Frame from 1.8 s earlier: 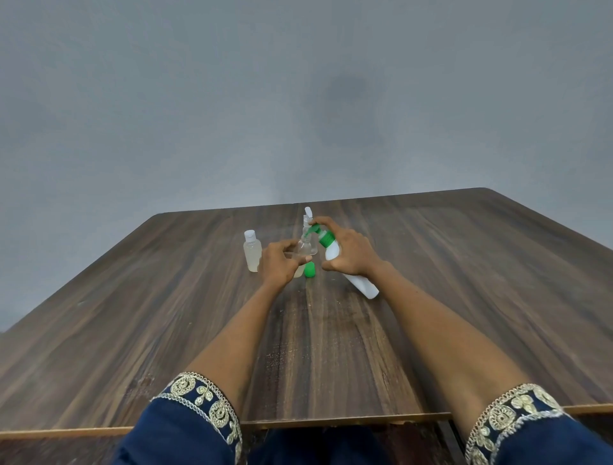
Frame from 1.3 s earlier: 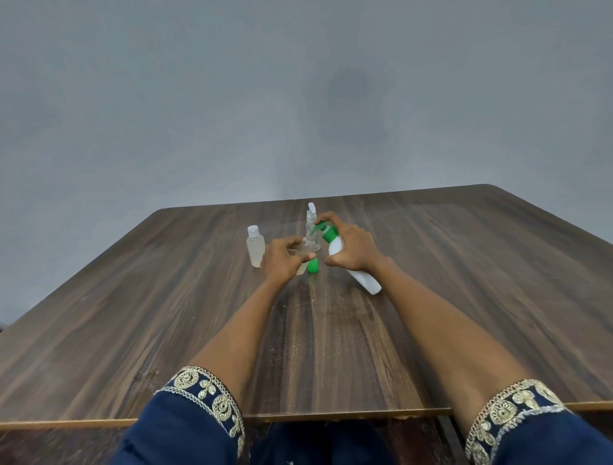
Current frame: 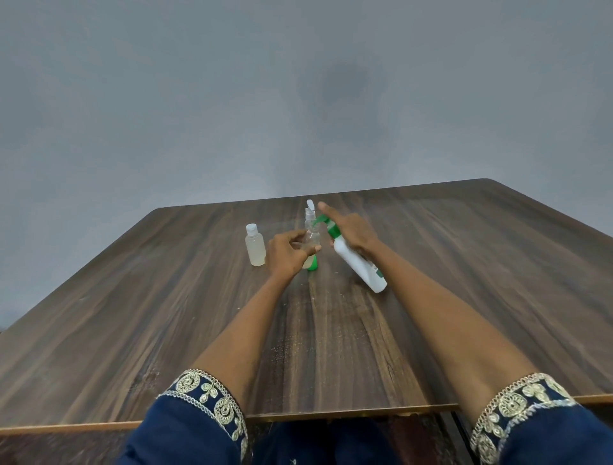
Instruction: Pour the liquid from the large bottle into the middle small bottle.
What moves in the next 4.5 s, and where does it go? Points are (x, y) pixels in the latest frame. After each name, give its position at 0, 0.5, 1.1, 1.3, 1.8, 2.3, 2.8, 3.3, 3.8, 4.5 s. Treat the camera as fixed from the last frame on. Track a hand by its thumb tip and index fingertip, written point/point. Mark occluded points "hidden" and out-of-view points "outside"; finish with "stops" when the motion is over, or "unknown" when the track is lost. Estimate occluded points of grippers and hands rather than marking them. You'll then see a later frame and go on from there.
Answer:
left hand: (321, 245)/(306, 232) (319, 252)/(305, 238) stops
right hand: (318, 201)/(329, 240) (323, 215)/(328, 232) (324, 222)/(340, 241) (319, 220)/(337, 242) (323, 217)/(328, 235) (322, 214)/(325, 230) (323, 215)/(332, 230) (317, 220)/(332, 230) (320, 218)/(333, 228) (324, 219)/(334, 228)

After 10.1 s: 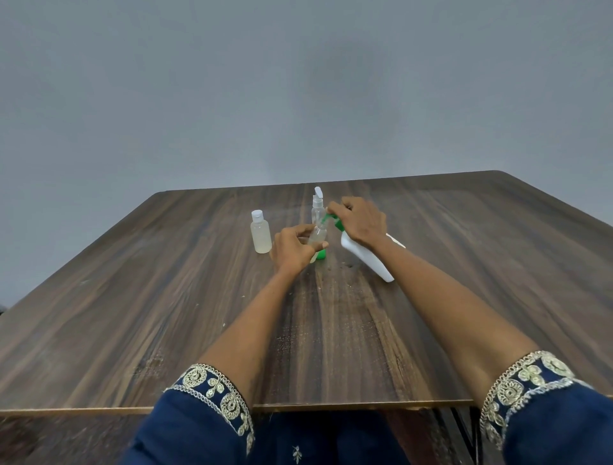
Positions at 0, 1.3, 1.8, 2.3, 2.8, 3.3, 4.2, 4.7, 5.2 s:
right hand: (332, 205)/(345, 220) (328, 199)/(326, 220) (332, 200)/(330, 218) (333, 201)/(331, 218) (326, 201)/(341, 219) stops

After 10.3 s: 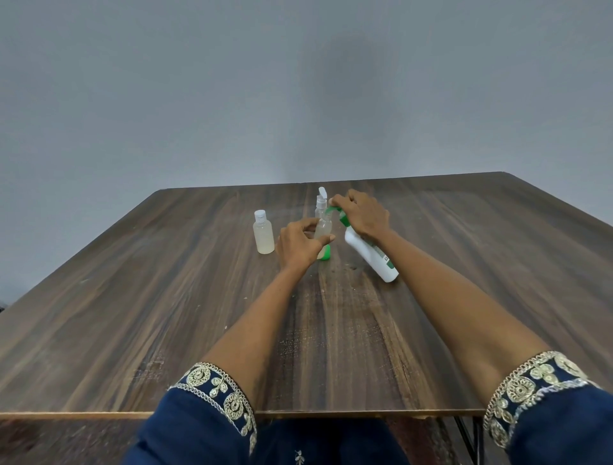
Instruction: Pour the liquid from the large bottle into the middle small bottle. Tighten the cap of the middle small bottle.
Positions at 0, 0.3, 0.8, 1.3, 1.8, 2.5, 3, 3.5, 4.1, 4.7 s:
large white pump bottle with green top: (370, 251) (368, 252) (367, 251) (368, 251) (368, 250) (367, 251) (368, 252) (368, 251) (372, 242) (376, 232)
right hand: (335, 197)/(343, 213) (337, 199)/(346, 218) (336, 197)/(350, 214) (335, 197)/(346, 215) (339, 196)/(344, 212) (339, 197)/(346, 215) (335, 196)/(344, 214) (336, 195)/(345, 212) (350, 182)/(349, 202) (386, 175)/(401, 176)

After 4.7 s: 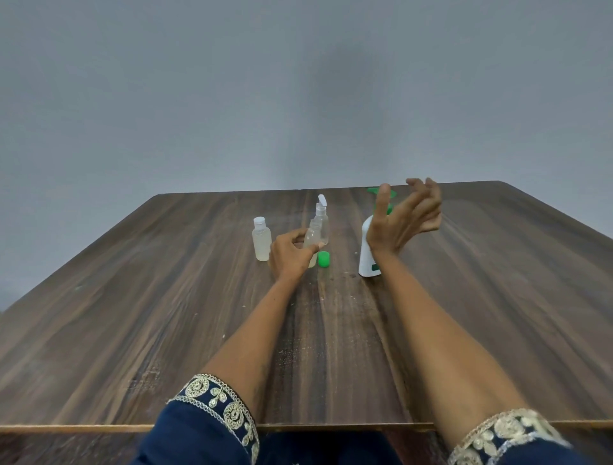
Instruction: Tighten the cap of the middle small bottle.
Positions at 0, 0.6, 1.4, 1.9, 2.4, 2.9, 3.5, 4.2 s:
small clear round bottle: (312, 240) (288, 243) (287, 243) (292, 245) (287, 244) (288, 246) (297, 252) (294, 243)
green screw cap: (324, 259) (311, 244) (293, 224) (298, 227) (295, 225) (297, 228) (300, 227) (297, 221)
left hand: (323, 242)/(309, 232) (297, 243)/(285, 234) (294, 242)/(285, 230) (296, 246)/(295, 235) (292, 243)/(286, 232) (296, 243)/(292, 234) (303, 246)/(297, 234) (299, 240)/(292, 232)
right hand: (387, 184)/(401, 185) (320, 251)/(319, 251) (292, 227)/(284, 220) (290, 234)/(295, 227) (289, 225)/(300, 199) (295, 231)/(289, 213) (290, 232)/(296, 221) (283, 228)/(294, 217)

